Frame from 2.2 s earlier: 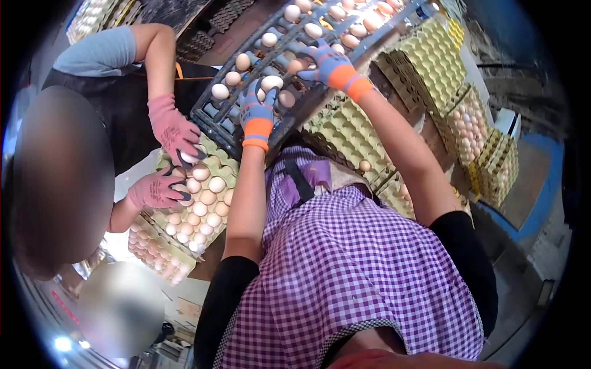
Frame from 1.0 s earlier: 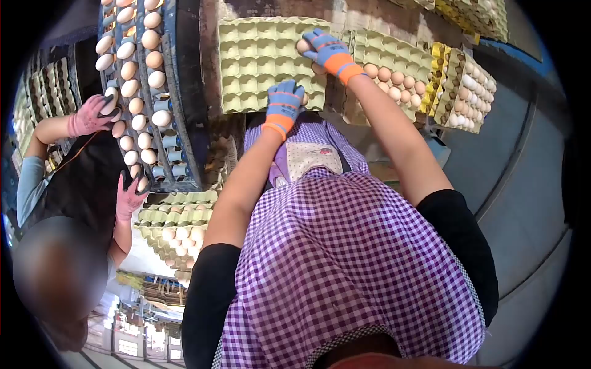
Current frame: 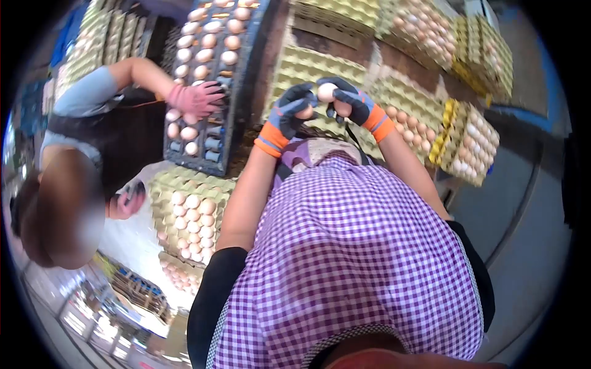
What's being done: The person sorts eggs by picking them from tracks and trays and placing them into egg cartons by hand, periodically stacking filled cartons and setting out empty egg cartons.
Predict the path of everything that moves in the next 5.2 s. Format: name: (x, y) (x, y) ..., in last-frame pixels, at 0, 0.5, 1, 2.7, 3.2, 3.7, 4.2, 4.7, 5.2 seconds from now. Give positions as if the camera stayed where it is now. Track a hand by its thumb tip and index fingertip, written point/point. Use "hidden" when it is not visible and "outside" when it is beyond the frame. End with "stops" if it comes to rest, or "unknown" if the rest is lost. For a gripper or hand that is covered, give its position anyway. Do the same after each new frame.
empty green egg carton: (312, 81) (312, 81) (312, 81) (429, 36) outside (356, 6) stops
brown egg: hidden (220, 71) (208, 142) hidden hidden hidden hidden hidden hidden
pale egg: hidden hidden hidden (183, 140) (185, 120) (369, 71) hidden hidden hidden
left hand: (302, 102)/(308, 88) (216, 130)/(197, 126) (211, 149)/(198, 140) (277, 94)/(255, 72) (221, 112)/(203, 103) (347, 85)/(342, 61) (323, 131)/(317, 111) unknown
right hand: (335, 92)/(319, 84) (220, 81)/(216, 60) (209, 150)/(198, 128) (400, 77)/(412, 59) (364, 12)/outside (357, 64)/(347, 55) (418, 23)/(419, 13) (380, 78)/(383, 69) (355, 71)/(359, 58)

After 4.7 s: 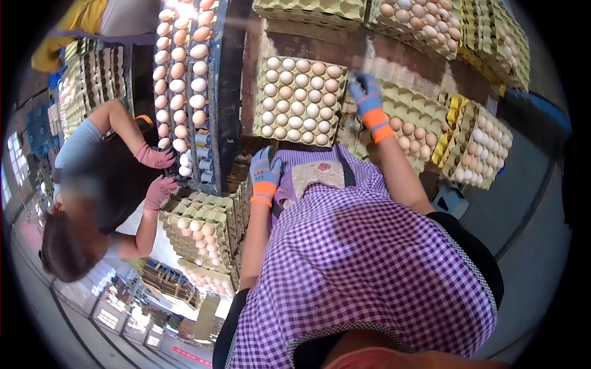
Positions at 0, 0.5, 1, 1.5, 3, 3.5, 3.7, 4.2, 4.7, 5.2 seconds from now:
cream egg: hidden hidden hidden hidden (330, 116) (397, 114) stops
cream egg: hidden hidden hidden hidden (339, 136) (406, 129) (427, 127) (410, 121) stops
right hand: (351, 83)/(354, 70) (330, 74)/(334, 58) (316, 74)/(313, 66) (314, 77)/(321, 60) (335, 127)/(333, 112) (406, 126)/(418, 114) (422, 130)/(433, 122) (397, 145)/(403, 136) (283, 98)/(283, 85) (329, 111)/(336, 104)

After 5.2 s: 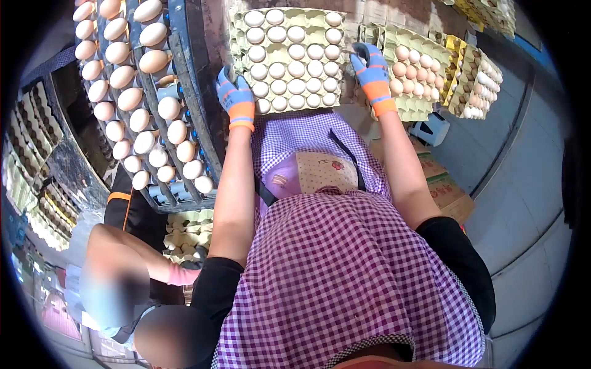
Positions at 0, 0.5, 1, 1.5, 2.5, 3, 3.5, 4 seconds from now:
white egg: hidden hidden hidden hidden (271, 68) (227, 52) (244, 31) (265, 63)
cream egg: hidden hidden hidden hidden hidden (259, 67) (259, 51) (277, 102)
white egg: hidden hidden hidden hidden (327, 88) (327, 88) (327, 88) (351, 101)
white egg: hidden hidden hidden hidden (329, 103) (330, 105) (330, 104) (358, 121)
left hand: (239, 76)/(225, 67) (242, 112)/(230, 105) (257, 109)/(242, 102) (297, 56)/(292, 36) (267, 74)/(276, 64) (253, 52)/(235, 42) (258, 44)/(247, 28) (270, 85)/(272, 63)
right hand: (349, 53)/(354, 44) (299, 45)/(299, 24) (319, 61)/(323, 44) (330, 68)/(334, 51) (329, 113)/(331, 97) (328, 113)/(334, 99) (328, 114)/(336, 97) (360, 106)/(353, 87)

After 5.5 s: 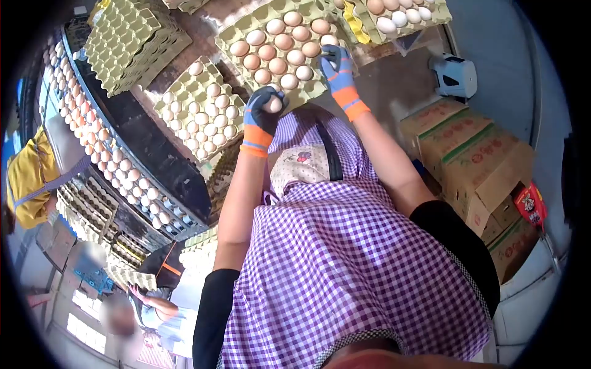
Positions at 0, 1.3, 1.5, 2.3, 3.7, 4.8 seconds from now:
white egg: (196, 68) (195, 74) (202, 69) (198, 71) (233, 102) (205, 65)
white egg: (213, 89) (213, 89) (213, 89) (213, 89) (250, 117) (219, 53)
left hand: (266, 96)/(270, 90) (214, 162)/(209, 157) (213, 165)/(208, 159) (193, 162)/(189, 156) (220, 160)/(219, 153) (208, 156)/(199, 158)
right hand: (317, 62)/(323, 50) (191, 83)/(192, 68) (197, 75)/(193, 63) (194, 78)/(191, 64) (233, 101)/(233, 97) (227, 122)/(221, 110)

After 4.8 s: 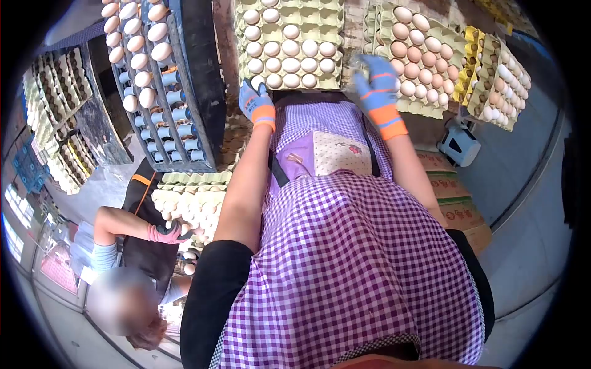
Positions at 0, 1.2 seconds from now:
left hand: (262, 85)/(245, 80) (284, 97)/(274, 85)
right hand: (357, 72)/(362, 57) (419, 26)/(430, 14)

